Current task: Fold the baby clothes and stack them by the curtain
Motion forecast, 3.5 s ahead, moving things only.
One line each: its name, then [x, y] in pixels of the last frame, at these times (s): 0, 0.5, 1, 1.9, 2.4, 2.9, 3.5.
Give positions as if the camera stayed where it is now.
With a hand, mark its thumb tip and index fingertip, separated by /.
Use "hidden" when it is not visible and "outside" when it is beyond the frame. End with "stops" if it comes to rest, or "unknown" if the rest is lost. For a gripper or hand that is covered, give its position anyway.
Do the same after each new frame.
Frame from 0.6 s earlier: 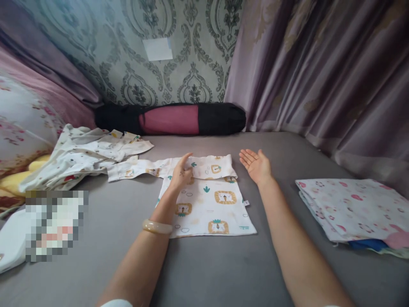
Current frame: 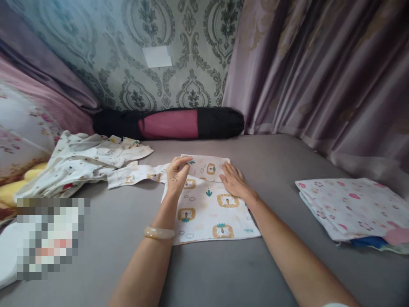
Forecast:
left hand: [187, 166]/[192, 160] [181, 171]/[184, 165] [182, 172]/[186, 165] [182, 172]/[185, 166] [182, 172]/[185, 165] [191, 173]/[192, 167] [194, 173]/[188, 166]
right hand: [222, 175]/[222, 165] [220, 177]/[216, 169] [188, 174]/[192, 165] [216, 163]/[226, 158] [217, 163]/[229, 159] [194, 171]/[194, 163] [209, 167]/[215, 159]

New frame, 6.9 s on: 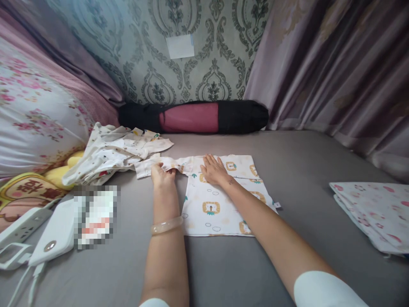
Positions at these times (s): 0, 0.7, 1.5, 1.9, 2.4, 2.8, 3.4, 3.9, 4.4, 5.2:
left hand: [164, 162]/[161, 160] [154, 148]/[147, 144] [184, 135]/[181, 129] [220, 151]/[216, 141] [239, 176]/[239, 169] [203, 162]/[205, 162] [192, 168]/[194, 162] [192, 165]/[192, 167] [210, 163]/[210, 156] [215, 164]/[210, 156]
right hand: [202, 166]/[204, 157] [192, 166]/[194, 159] [214, 151]/[210, 150] [233, 156]/[224, 156] [233, 150]/[230, 153] [236, 161]/[237, 153] [245, 166]/[248, 155] [246, 168]/[248, 157] [233, 160]/[231, 154] [223, 167]/[224, 158]

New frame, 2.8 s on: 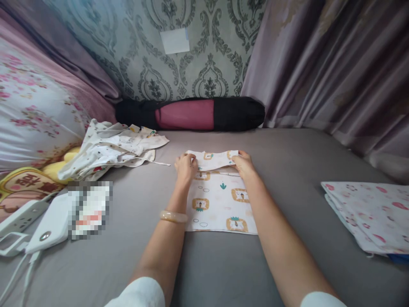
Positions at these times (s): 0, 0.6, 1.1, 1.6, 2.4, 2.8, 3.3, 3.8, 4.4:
left hand: [196, 159]/[198, 159] [186, 165]/[188, 159] [185, 162]/[186, 164] [202, 160]/[203, 153] [208, 161]/[204, 154] [208, 162]/[203, 156] [205, 162]/[198, 156] [200, 160]/[192, 155] [211, 164]/[208, 156]
right hand: [229, 159]/[230, 151] [238, 164]/[242, 153] [239, 166]/[242, 155] [226, 158]/[224, 151] [216, 164]/[218, 156] [218, 164]/[220, 156] [224, 162]/[229, 154] [236, 159]/[244, 155] [223, 162]/[228, 154]

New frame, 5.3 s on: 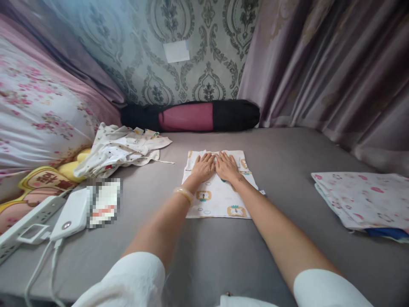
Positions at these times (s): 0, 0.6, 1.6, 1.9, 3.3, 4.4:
white baby shirt with lion print: [217, 183] [217, 183] [217, 183] [218, 181] [219, 182] [217, 170]
left hand: [214, 163]/[214, 156] [210, 172]/[207, 162] [213, 219]/[213, 217] [213, 209]/[210, 211] [182, 201]/[183, 201] [189, 156]/[188, 158]
right hand: [217, 162]/[216, 154] [223, 170]/[222, 161] [231, 221]/[223, 217] [231, 217]/[224, 214] [267, 203]/[259, 206] [250, 158]/[249, 158]

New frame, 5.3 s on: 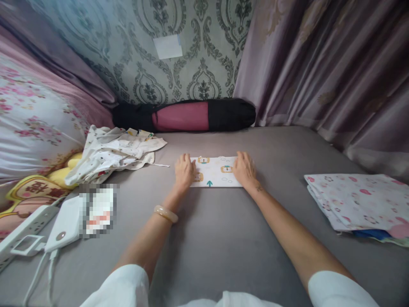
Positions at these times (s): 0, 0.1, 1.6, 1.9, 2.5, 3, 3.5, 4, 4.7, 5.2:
left hand: [194, 161]/[191, 156] [201, 163]/[198, 156] [209, 169]/[203, 160] [206, 168]/[195, 160] [198, 169]/[191, 162] [192, 169]/[186, 162] [195, 172]/[193, 165] [193, 171]/[192, 166] [183, 170]/[184, 166] [178, 169]/[181, 166]
right hand: [237, 160]/[236, 154] [228, 162]/[227, 155] [220, 169]/[224, 159] [223, 168]/[229, 160] [229, 168]/[235, 160] [234, 168]/[241, 160] [228, 165]/[234, 157] [225, 165]/[230, 157] [210, 167]/[215, 158] [205, 168]/[210, 159]

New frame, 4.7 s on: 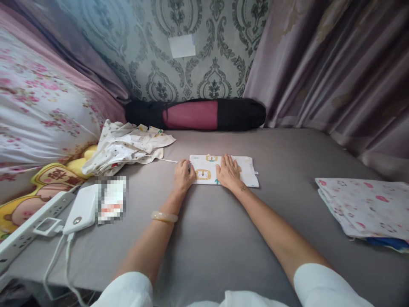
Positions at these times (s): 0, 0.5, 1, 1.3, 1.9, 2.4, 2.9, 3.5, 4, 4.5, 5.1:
left hand: [191, 166]/[192, 163] [186, 166]/[189, 163] [183, 166]/[186, 163] [182, 166]/[185, 163] [180, 163]/[184, 161] [177, 160]/[183, 161] [192, 163]/[193, 158] [203, 171]/[203, 162] [205, 167]/[205, 163] [201, 159]/[203, 158] [200, 161]/[202, 158]
right hand: [218, 166]/[223, 157] [213, 166]/[218, 157] [205, 166]/[210, 156] [199, 165]/[205, 156] [192, 166]/[197, 157] [186, 165]/[189, 157] [197, 162]/[198, 154] [210, 166]/[210, 157] [226, 166]/[229, 157] [235, 159]/[231, 157] [234, 160]/[233, 157]

